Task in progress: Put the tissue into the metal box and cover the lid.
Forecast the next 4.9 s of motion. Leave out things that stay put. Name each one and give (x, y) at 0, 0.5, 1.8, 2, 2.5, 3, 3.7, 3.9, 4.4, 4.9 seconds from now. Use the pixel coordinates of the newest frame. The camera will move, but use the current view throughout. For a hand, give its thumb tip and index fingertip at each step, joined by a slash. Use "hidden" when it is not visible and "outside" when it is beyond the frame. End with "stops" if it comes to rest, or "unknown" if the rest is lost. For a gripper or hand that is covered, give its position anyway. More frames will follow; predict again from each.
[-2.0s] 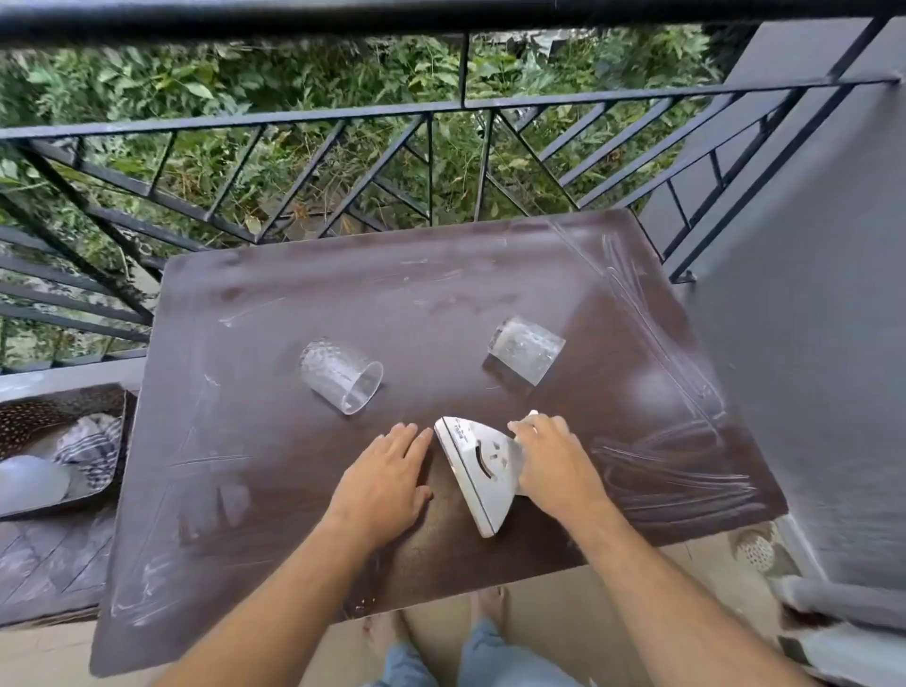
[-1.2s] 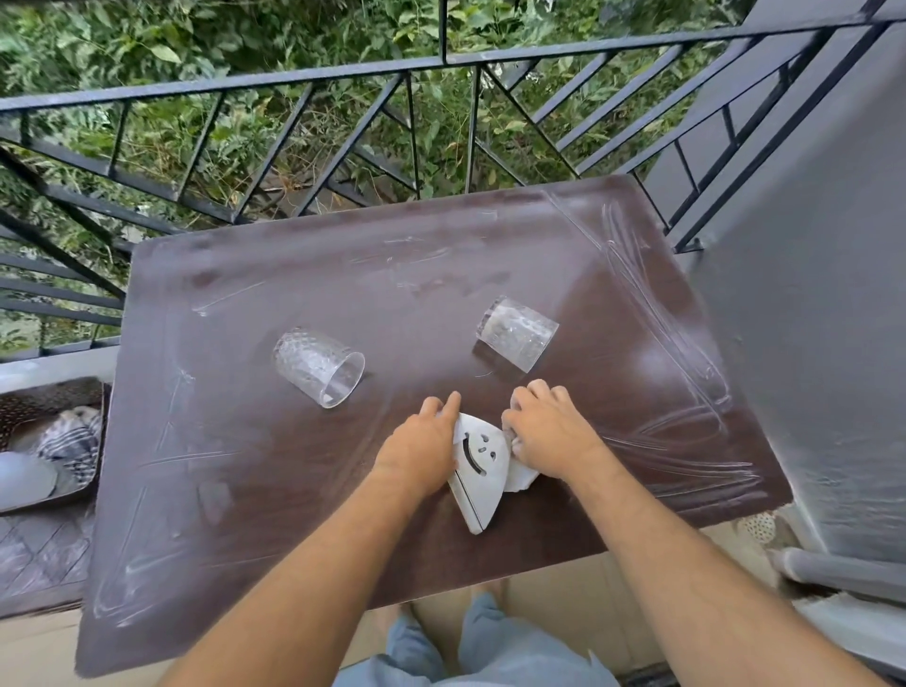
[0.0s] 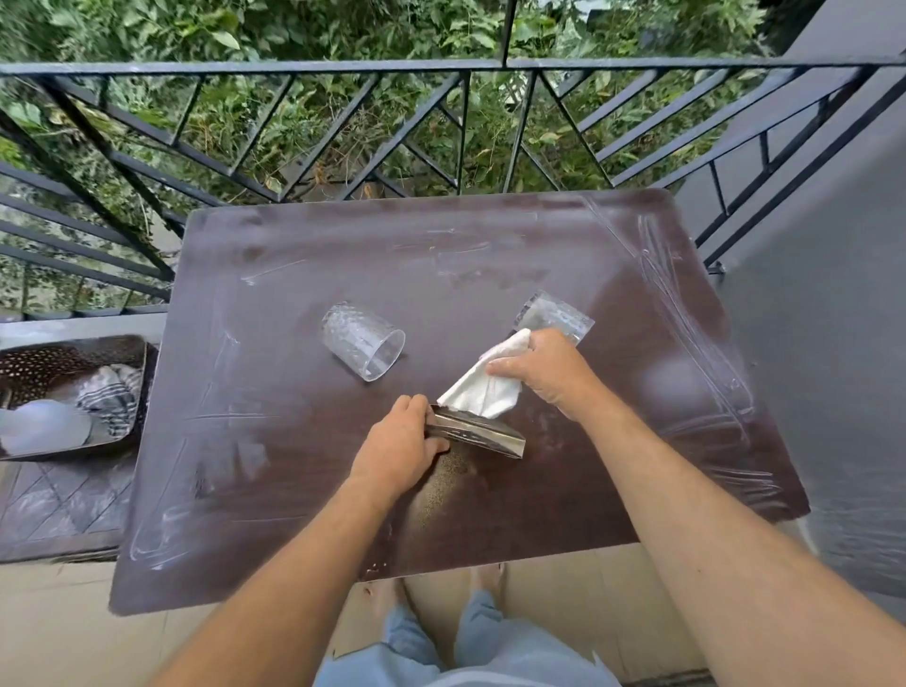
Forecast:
metal napkin holder: (476, 432) (475, 438) (475, 438) (470, 435) (464, 435) (466, 430) (466, 430) (461, 430) (456, 428) (355, 422)
white tissue: (486, 380) (474, 370) (469, 418) (470, 431) (468, 419) (467, 422) (467, 423) (464, 422) (456, 423) (359, 415)
left hand: (447, 440)/(429, 426) (480, 384)/(472, 335) (443, 424)/(456, 412) (440, 423)/(450, 421) (438, 405)/(448, 403) (432, 417)/(438, 408) (428, 429)/(434, 411) (428, 425)/(430, 386) (407, 427)/(427, 404) (307, 435)/(320, 405)
right hand: (485, 368)/(496, 367) (465, 367)/(476, 369) (510, 428)/(488, 420) (508, 435)/(487, 425) (512, 429)/(491, 416) (512, 437)/(487, 426) (522, 447)/(511, 428) (485, 459)/(500, 408) (482, 444)/(477, 415) (387, 434)/(379, 404)

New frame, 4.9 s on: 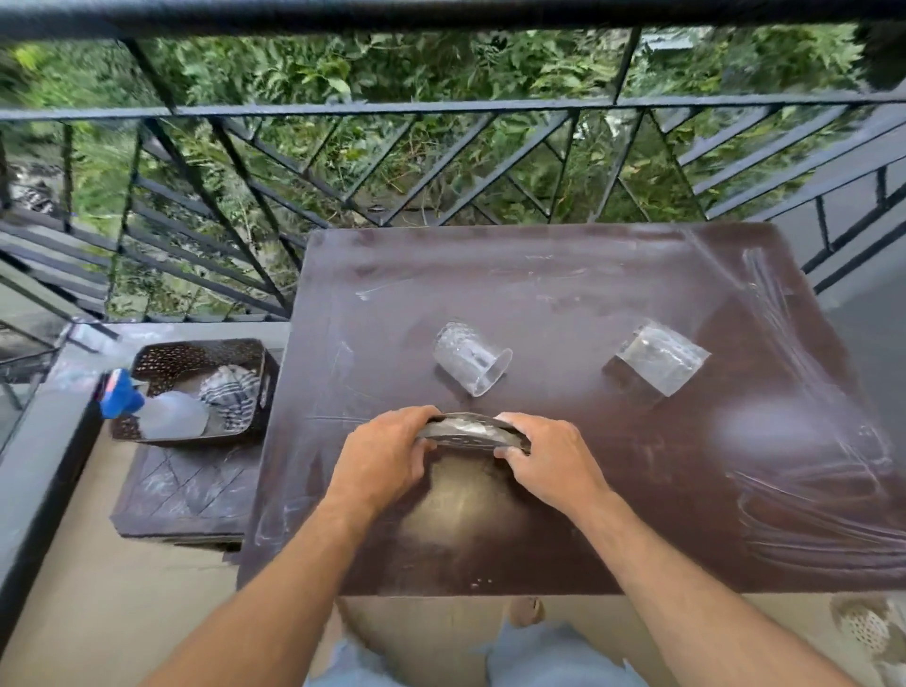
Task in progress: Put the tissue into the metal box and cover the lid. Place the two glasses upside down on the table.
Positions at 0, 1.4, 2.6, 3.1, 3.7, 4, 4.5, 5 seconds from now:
metal napkin holder: (473, 433) (179, 463) (189, 464) (204, 461) stops
white tissue: (473, 428) (178, 460) (186, 461) (203, 459) stops
left hand: (426, 442)/(438, 414) (130, 473)/(147, 449) (150, 476)/(150, 452) (139, 472)/(147, 444) (331, 407)/(331, 371) (418, 391)/(411, 345) (482, 315)/(429, 351) (507, 340)/(453, 321)
right hand: (500, 448)/(492, 418) (204, 467)/(205, 445) (214, 467)/(225, 442) (196, 420)/(212, 408) (367, 334)/(394, 324) (461, 330)/(480, 318) (537, 350)/(557, 340) (549, 352)/(567, 341)

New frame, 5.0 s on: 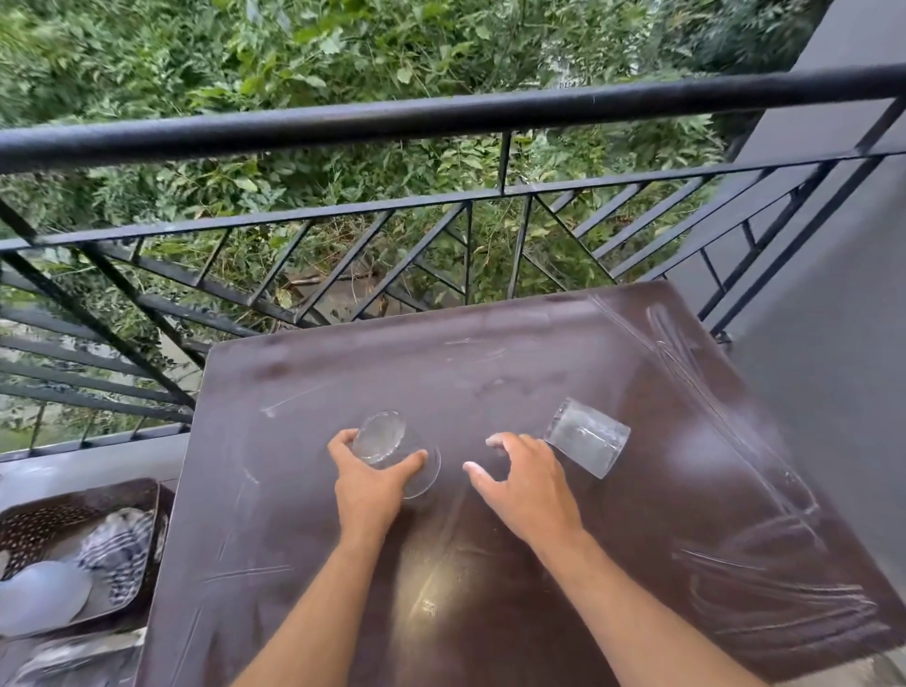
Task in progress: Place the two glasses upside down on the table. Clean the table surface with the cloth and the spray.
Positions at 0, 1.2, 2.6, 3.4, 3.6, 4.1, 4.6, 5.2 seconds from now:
clear drinking glass: (395, 452) (409, 459) (342, 466) outside outside outside outside outside
clear drinking glass: (587, 438) (552, 407) (488, 437) (140, 512) (74, 555) (85, 666) outside outside
left hand: (425, 453)/(364, 438) (439, 485)/(391, 437) (373, 488)/(324, 443) outside outside outside outside outside
right hand: (468, 463)/(488, 442) (534, 434)/(565, 387) (446, 455)/(493, 409) (64, 554)/(123, 481) outside/(58, 525) outside/(80, 633) outside/(87, 664) outside/(104, 652)

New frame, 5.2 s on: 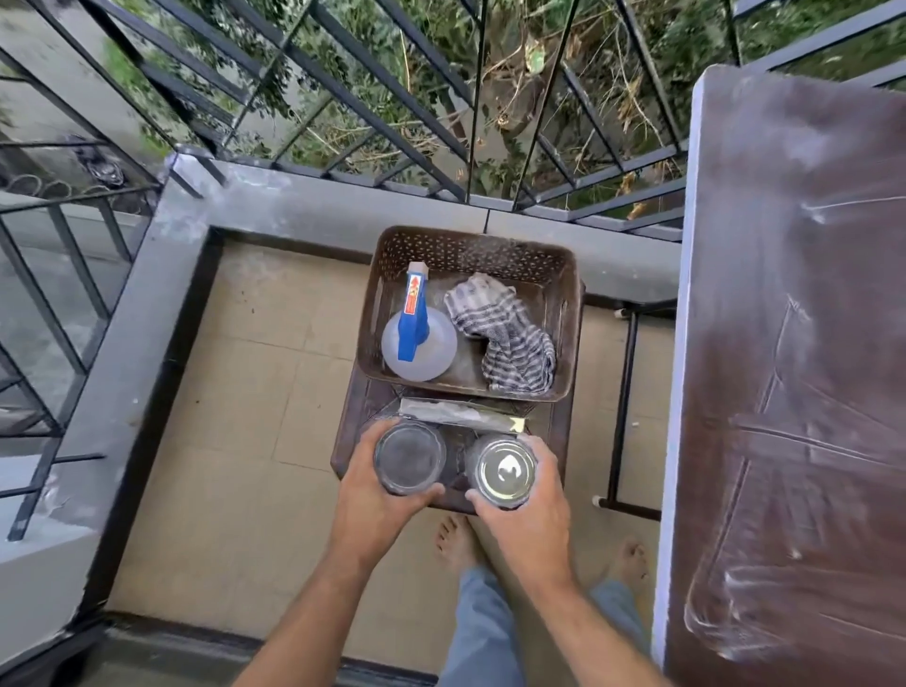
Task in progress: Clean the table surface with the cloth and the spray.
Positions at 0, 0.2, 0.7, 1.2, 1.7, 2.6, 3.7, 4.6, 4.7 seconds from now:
spray bottle with blue nozzle: (418, 334) (418, 334) (418, 334) (423, 331) (467, 333) outside outside outside outside
checkered cloth: (503, 333) (503, 333) (503, 333) (482, 302) (590, 318) outside outside outside outside
left hand: (447, 493)/(403, 423) (428, 491)/(377, 421) (436, 365)/(406, 286) (450, 319)/(427, 280) (509, 303)/(492, 304) outside outside outside outside
right hand: (465, 500)/(516, 438) (481, 481)/(536, 433) (479, 350)/(504, 297) (516, 326)/(498, 286) (594, 288)/(554, 302) outside outside outside outside

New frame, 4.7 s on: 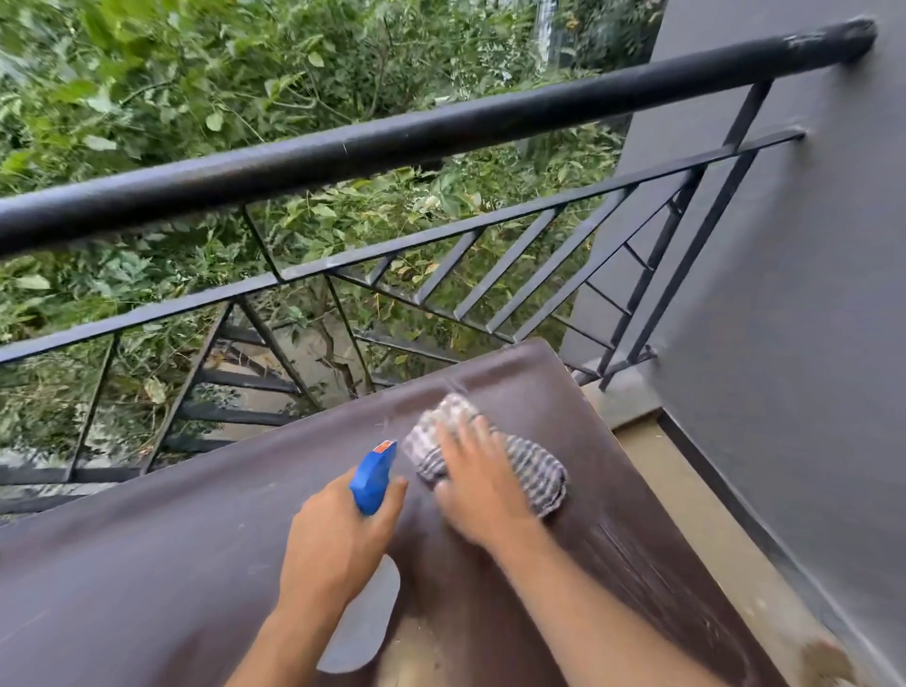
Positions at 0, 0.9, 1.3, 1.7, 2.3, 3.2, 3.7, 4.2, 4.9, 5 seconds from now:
spray bottle with blue nozzle: (361, 569) (310, 570) (311, 568) (253, 557) (205, 593) outside outside outside outside outside
checkered cloth: (486, 456) (532, 403) (371, 469) (502, 418) (321, 502) (206, 590) (304, 491) (127, 620) (15, 639) outside
left hand: (394, 476)/(360, 523) (357, 478)/(330, 506) (352, 482)/(326, 492) (298, 460)/(278, 507) (244, 510)/(228, 508) (52, 639)/(40, 672) outside outside outside outside
right hand: (445, 484)/(444, 417) (509, 387)/(513, 351) (345, 481)/(329, 444) (478, 407)/(476, 375) (286, 508)/(264, 476) (171, 612)/(153, 563) (273, 479)/(296, 437) (97, 631)/(93, 578) outside outside

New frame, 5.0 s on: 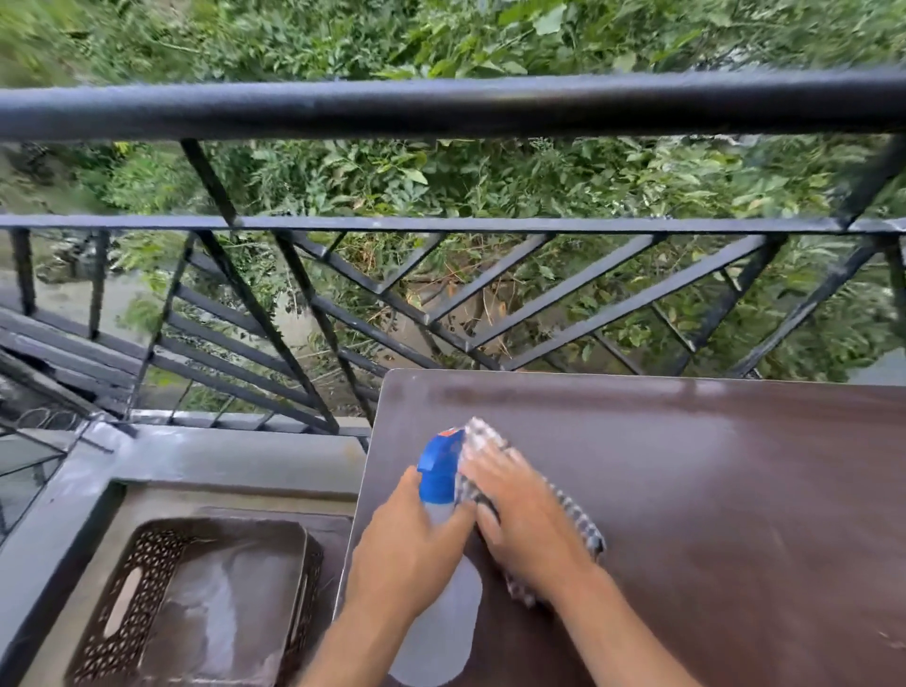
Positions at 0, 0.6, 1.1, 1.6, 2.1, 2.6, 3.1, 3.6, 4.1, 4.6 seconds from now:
spray bottle with blue nozzle: (436, 574) (381, 578) (377, 569) (386, 584) outside outside outside outside outside outside
checkered cloth: (527, 507) (449, 417) (455, 497) (448, 464) (560, 454) (467, 616) (405, 581) (478, 530) outside (442, 624)
left hand: (474, 501)/(447, 495) (406, 488)/(381, 499) (405, 492)/(380, 468) (424, 483)/(392, 479) (395, 589)/(395, 672) outside outside outside outside outside
right hand: (486, 507)/(456, 449) (426, 407)/(415, 368) (413, 505)/(381, 489) (420, 472)/(385, 443) (540, 448)/(524, 407) (446, 637)/(390, 606) (391, 596)/(348, 559) (461, 529)/(437, 486) outside/(407, 685) (422, 638)/(389, 585)

